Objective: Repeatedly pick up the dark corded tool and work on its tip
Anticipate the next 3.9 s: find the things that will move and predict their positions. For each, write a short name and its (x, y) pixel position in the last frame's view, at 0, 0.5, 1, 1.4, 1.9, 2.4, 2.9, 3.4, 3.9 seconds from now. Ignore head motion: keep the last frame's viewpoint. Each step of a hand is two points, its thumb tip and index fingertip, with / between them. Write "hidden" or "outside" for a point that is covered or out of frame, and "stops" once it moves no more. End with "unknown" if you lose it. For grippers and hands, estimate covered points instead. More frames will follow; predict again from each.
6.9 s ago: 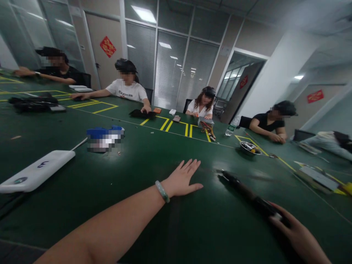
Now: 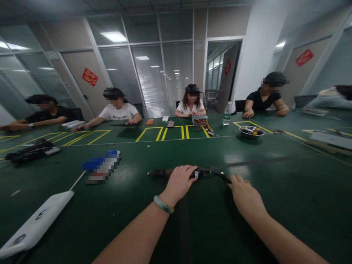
left hand: (196, 179)/(197, 167) (195, 179)/(196, 168) (199, 184)/(201, 169) (200, 180)/(202, 175) stops
right hand: (231, 183)/(231, 183) (226, 166)/(224, 166) (213, 180)/(209, 180) (216, 173)/(212, 169) (216, 180)/(213, 180) (210, 178)/(209, 179) (208, 177)/(207, 179) (207, 177)/(206, 178) (207, 174)/(205, 177)

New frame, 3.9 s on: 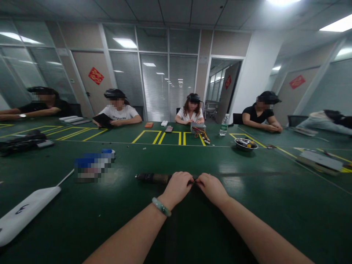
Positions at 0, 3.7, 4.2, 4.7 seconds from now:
dark corded electric screwdriver: (167, 180) hidden hidden (266, 184)
left hand: (192, 185)/(193, 183) (197, 190)/(193, 175) (197, 190)/(193, 175) (197, 191)/(192, 171)

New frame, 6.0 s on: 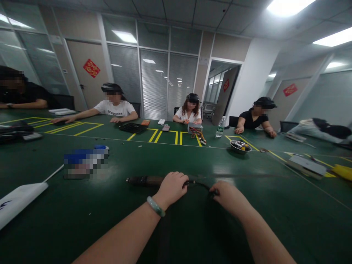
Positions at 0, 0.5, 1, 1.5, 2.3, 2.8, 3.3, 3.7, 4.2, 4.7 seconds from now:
right hand: (218, 197)/(211, 192) (213, 179)/(212, 179) (202, 188)/(200, 188) (195, 187)/(193, 188) (196, 186)/(196, 187) (195, 187)/(196, 189) (196, 187)/(196, 190) (195, 188)/(197, 190) (195, 187)/(195, 188) (194, 185)/(193, 185)

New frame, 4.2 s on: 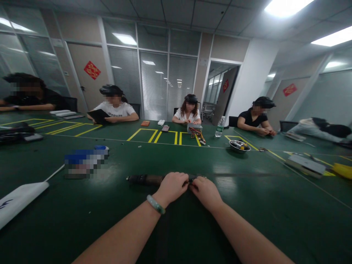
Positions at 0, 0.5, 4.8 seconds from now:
left hand: (187, 184)/(186, 184) (185, 185)/(186, 183) (192, 196)/(194, 179)

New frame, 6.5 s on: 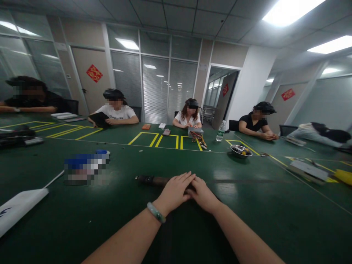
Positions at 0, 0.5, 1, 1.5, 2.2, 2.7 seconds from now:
left hand: (191, 194)/(196, 175) (190, 193)/(193, 188) (191, 193)/(192, 190) stops
right hand: (189, 192)/(185, 179) (218, 189)/(215, 190) (209, 189)/(208, 187) (211, 200)/(210, 200) (204, 189)/(202, 188) (202, 195)/(201, 196)

